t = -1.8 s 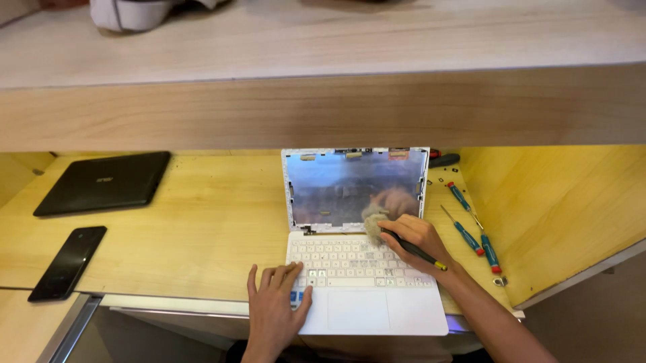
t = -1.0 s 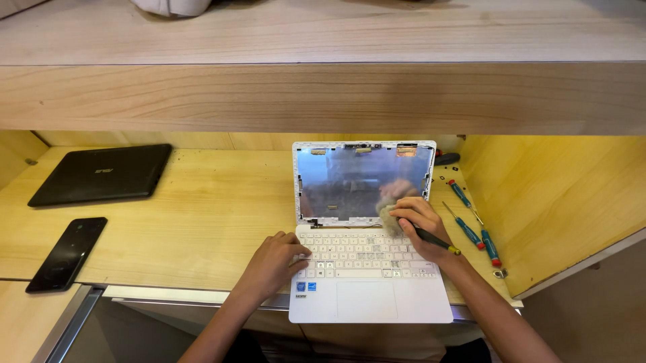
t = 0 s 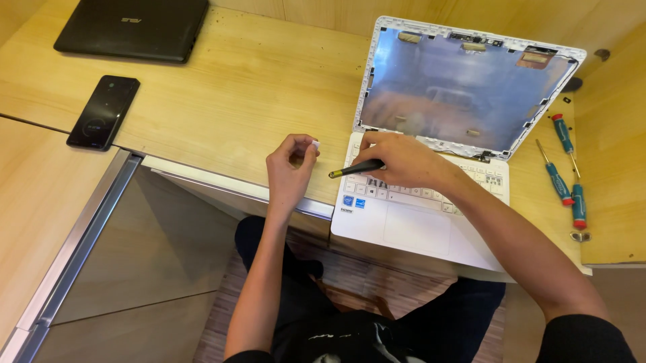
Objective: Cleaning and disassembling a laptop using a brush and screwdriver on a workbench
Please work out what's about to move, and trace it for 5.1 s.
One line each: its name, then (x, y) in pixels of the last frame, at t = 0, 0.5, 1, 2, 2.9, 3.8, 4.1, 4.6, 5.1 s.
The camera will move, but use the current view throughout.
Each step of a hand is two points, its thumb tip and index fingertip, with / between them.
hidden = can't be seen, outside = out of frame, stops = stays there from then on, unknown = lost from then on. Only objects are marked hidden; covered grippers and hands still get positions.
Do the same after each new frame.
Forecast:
left hand: (314, 148)/(316, 144) (314, 148)/(318, 145) (316, 150)/(320, 145) (317, 150)/(320, 146) (318, 151)/(321, 147) (319, 152)/(323, 149) (321, 152)/(324, 148) (341, 193)/(349, 185) (342, 188)/(345, 183)

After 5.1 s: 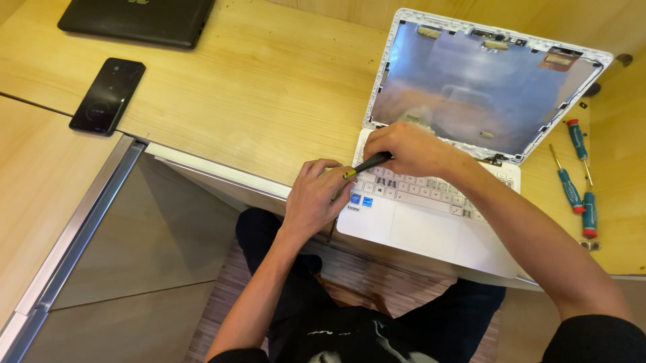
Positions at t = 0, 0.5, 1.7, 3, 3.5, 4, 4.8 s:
black-handled brush with pale bristles: (382, 157) (379, 164) (558, 190) (557, 218) (554, 217) (549, 218) (399, 159)
left hand: (349, 183)/(352, 179) (351, 184)/(354, 173) (362, 178)/(364, 176) (372, 188)/(362, 178) (363, 195)/(363, 171) (359, 195)/(360, 176) (347, 188)/(364, 175)
right hand: (378, 164)/(364, 165) (381, 168)/(366, 167) (535, 171)/(531, 174) (555, 192)/(552, 191) (553, 192)/(550, 191) (549, 193)/(544, 192) (386, 162)/(382, 160)

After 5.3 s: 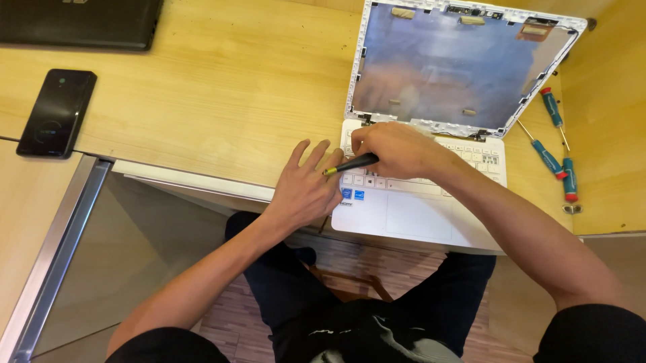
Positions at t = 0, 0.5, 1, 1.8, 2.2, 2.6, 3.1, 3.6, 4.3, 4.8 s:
black-handled brush with pale bristles: (365, 159) (395, 155) (533, 159) (518, 175) (516, 175) (524, 177) (624, 151) (521, 160) stops
teal screwdriver with red cap: (544, 154) (544, 154) (544, 154) (544, 154) (544, 154) (544, 154) (544, 154) (552, 139) (479, 139) (363, 147)
left hand: (335, 182)/(344, 162) (339, 176)/(348, 164) (351, 178)/(349, 167) (352, 168)/(359, 159) (352, 181)/(346, 168) (364, 175)/(350, 170) (367, 185)/(363, 165) (363, 184)/(362, 161) (350, 185)/(351, 159) (346, 183)/(352, 165)
right hand: (370, 164)/(368, 168) (390, 161)/(372, 147) (527, 155)/(517, 143) (525, 155)/(515, 150) (524, 157)/(513, 150) (532, 161)/(518, 154) (603, 149)/(630, 135) (554, 128)/(545, 116) (483, 131)/(483, 129) (364, 148)/(357, 144)

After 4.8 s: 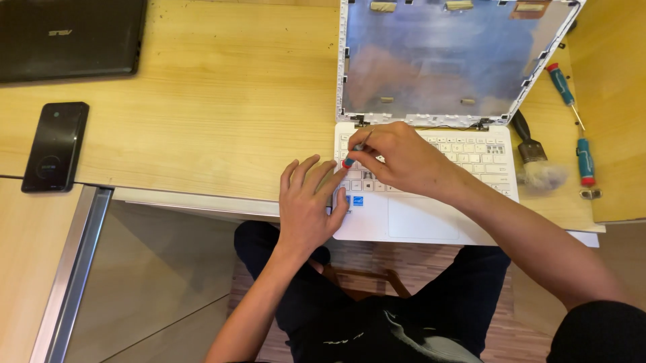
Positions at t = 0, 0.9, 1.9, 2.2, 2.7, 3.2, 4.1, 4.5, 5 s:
black-handled brush with pale bristles: (529, 147) (529, 147) (529, 147) (529, 147) (529, 147) (529, 147) (593, 141) (362, 151) (384, 137)
teal screwdriver with red cap: (354, 152) (352, 154) (522, 111) (623, 119) (565, 110) (550, 121) stops
left hand: (342, 189)/(346, 170) (340, 186)/(342, 168) (352, 185)/(348, 169) (352, 181)/(343, 175) (345, 175)/(338, 172) (353, 177)/(345, 177) (318, 131)/(314, 136) (322, 139)/(315, 137) (325, 140)/(318, 138)
right hand: (357, 152)/(349, 149) (347, 152)/(344, 151) (524, 97)/(523, 106) (626, 116)/(632, 113) (561, 129)/(553, 106) (587, 143)/(575, 96) (562, 148)/(577, 146) (349, 170)/(352, 168) (364, 155)/(360, 155)

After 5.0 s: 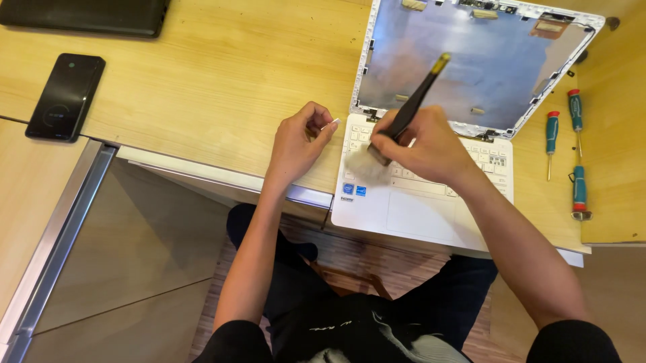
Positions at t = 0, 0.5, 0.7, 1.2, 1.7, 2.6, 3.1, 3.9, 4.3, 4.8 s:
black-handled brush with pale bristles: (396, 127) (382, 145) (362, 146) (375, 141) (407, 119) (377, 162) (374, 161) (381, 158) (374, 163) (376, 162)
small white keycap: (335, 121) (332, 146) (313, 133) (321, 137) (352, 153) (352, 156) (349, 151) (350, 149) hidden hidden
left hand: (337, 126)/(329, 124) (334, 148)/(332, 145) (313, 137)/(308, 138) (321, 140)/(314, 142) (349, 168)/(350, 167) (347, 169)/(347, 168) (346, 166)/(345, 165) (347, 166)/(345, 165) (347, 164)/(343, 164) (347, 164)/(351, 155)
right hand: (374, 143)/(370, 142) (381, 149)/(376, 139) (364, 160)/(366, 146) (373, 156)/(371, 145) (399, 122)/(398, 110) (379, 160)/(371, 156) (378, 161)/(363, 155) (382, 160)/(365, 152) (379, 164)/(361, 156) (380, 156)/(353, 152)

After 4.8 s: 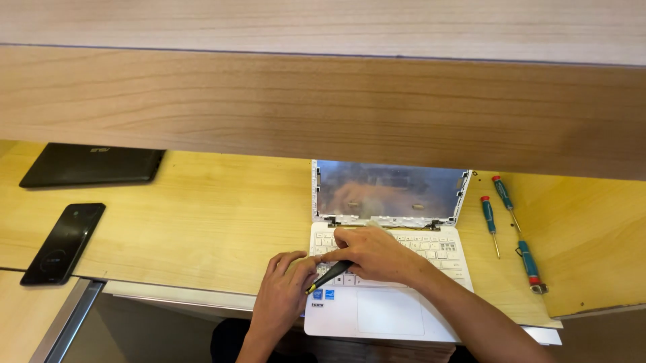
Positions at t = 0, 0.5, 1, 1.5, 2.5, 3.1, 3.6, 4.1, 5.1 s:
black-handled brush with pale bristles: (341, 266) (339, 267) (337, 269) (337, 267) (332, 273) (328, 277) (326, 274) (331, 274) (342, 261)
left hand: (315, 272)/(316, 264) (313, 272)/(317, 259) (312, 275)/(314, 262) (313, 271)/(315, 262) (314, 276)/(314, 273) (316, 276)/(317, 274) (318, 270)/(316, 267) (307, 261)/(306, 259) (315, 266)/(310, 264)
right hand: (345, 260)/(319, 260) (342, 260)/(318, 260) (343, 265)/(321, 263) (336, 261)/(324, 261) (335, 264)/(334, 263) (333, 263)/(332, 264) (333, 263)/(332, 264) (336, 262)/(326, 261) (349, 265)/(336, 259)

